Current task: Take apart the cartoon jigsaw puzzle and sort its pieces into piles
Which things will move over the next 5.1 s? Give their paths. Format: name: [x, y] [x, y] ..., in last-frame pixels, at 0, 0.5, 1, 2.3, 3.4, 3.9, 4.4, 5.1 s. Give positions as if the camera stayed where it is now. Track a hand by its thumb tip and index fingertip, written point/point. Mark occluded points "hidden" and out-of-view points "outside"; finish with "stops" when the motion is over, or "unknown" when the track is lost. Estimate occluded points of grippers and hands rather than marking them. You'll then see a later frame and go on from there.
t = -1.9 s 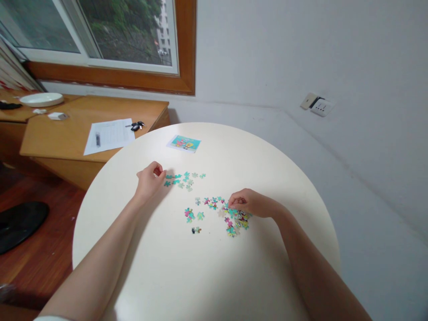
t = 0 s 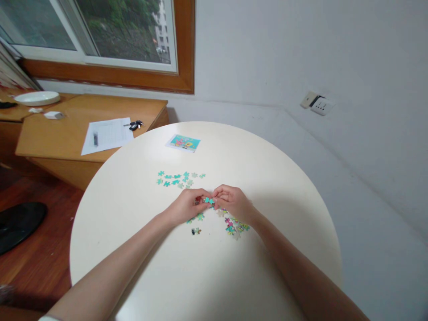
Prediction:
turquoise puzzle piece: [209, 202] hidden hidden [203, 196] [191, 188] hidden hidden hidden
turquoise puzzle piece: hidden hidden hidden [225, 206] [223, 192] [216, 194] [210, 197] [157, 163]
left hand: [210, 204]/[212, 203] [205, 197]/[204, 200] [204, 194]/[202, 199] [202, 193]/[205, 191] [196, 181]/[193, 187] [209, 190]/[193, 199] [213, 197]/[202, 206] [158, 167]/[159, 171]
right hand: [213, 200]/[213, 199] [231, 206]/[229, 205] [231, 211]/[227, 206] [229, 208]/[226, 205] [223, 191]/[223, 189] [217, 193]/[218, 191] [209, 199]/[211, 196] [209, 200]/[208, 194]

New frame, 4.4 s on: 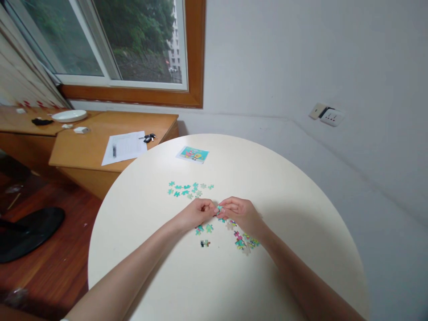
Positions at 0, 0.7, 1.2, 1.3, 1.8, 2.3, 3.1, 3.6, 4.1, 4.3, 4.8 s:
turquoise puzzle piece: [219, 209] [170, 174] [178, 178] stops
left hand: [222, 209]/[211, 217] [170, 177]/[170, 181] [174, 181]/[176, 182] [175, 181]/[177, 183] [176, 182]/[177, 183] [173, 183]/[177, 180] [166, 186]/[162, 179] [174, 190]/[176, 179] [175, 189]/[174, 183] [175, 189]/[175, 183] [179, 191]/[186, 181]

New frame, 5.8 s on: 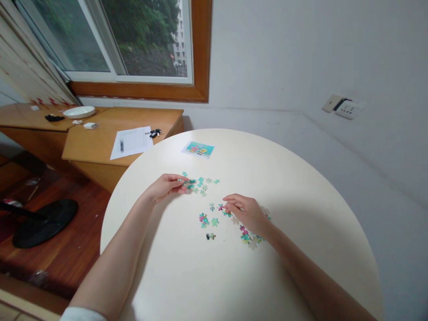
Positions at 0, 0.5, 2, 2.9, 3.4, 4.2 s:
turquoise puzzle piece: [187, 185] [188, 195] hidden hidden hidden hidden
left hand: [186, 184]/[188, 182] [193, 194]/[189, 195] [201, 194]/[196, 198] [212, 219]/[207, 212] stops
right hand: [227, 205]/[222, 203] [226, 205]/[221, 204] [252, 198]/[248, 199] [236, 224]/[235, 221] [236, 224]/[232, 221] [234, 222]/[235, 223]

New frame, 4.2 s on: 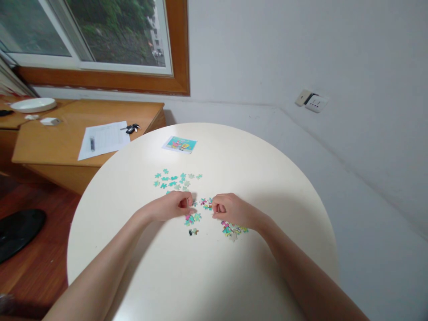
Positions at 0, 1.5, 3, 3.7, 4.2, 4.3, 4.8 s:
turquoise puzzle piece: hidden hidden [202, 210] [192, 196] [164, 174] [163, 173] [155, 182]
left hand: [197, 212]/[187, 211] [196, 211]/[187, 210] [204, 212]/[202, 213] [194, 194]/[194, 195] [165, 173]/[164, 173] [163, 173]/[162, 172] [158, 174]/[154, 177]
right hand: [216, 216]/[217, 216] [222, 221]/[221, 217] [205, 208]/[209, 217] [209, 203]/[208, 208] stops

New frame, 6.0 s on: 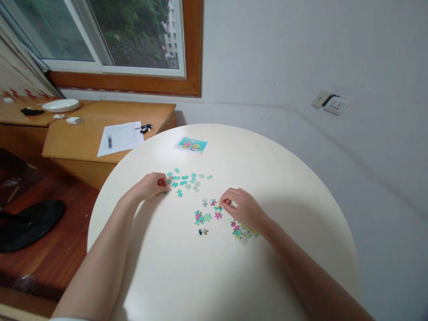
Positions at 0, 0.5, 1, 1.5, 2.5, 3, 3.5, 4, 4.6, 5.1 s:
left hand: [171, 189]/[165, 189] [173, 179]/[166, 183] [182, 181]/[175, 185] [185, 182]/[178, 187] [184, 184]/[179, 188] [184, 183]/[179, 188] [184, 183]/[179, 187] [189, 184]/[184, 189] [211, 205]/[207, 207] [211, 204]/[213, 200]
right hand: [225, 202]/[223, 206] [241, 198]/[238, 201] [243, 203]/[242, 202] [250, 198]/[247, 197] [245, 199]/[248, 202] [256, 195]/[257, 198] [259, 213]/[258, 209] [260, 210]/[258, 208] [243, 221]/[240, 215] [243, 222]/[245, 219]

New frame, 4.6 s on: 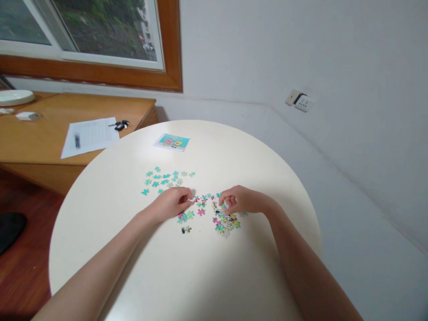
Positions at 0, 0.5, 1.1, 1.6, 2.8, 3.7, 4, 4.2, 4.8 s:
teal and green puzzle piece: hidden hidden hidden [219, 229] [219, 229] [216, 230] [209, 221] [207, 217] [202, 205]
left hand: [193, 202]/[189, 205] [193, 201]/[195, 197] [188, 194]/[188, 200] [188, 196]/[188, 202] [188, 199]/[189, 204] [193, 199]/[188, 207] [199, 204]/[194, 213] [205, 213]/[201, 217] [200, 208]/[201, 207]
right hand: [225, 214]/[222, 209] [225, 216]/[226, 213] [224, 201]/[227, 200] [224, 202]/[223, 199] [230, 203]/[234, 198] [220, 236]/[221, 230] [210, 223]/[215, 223] [205, 216]/[211, 217] [201, 209]/[206, 204]

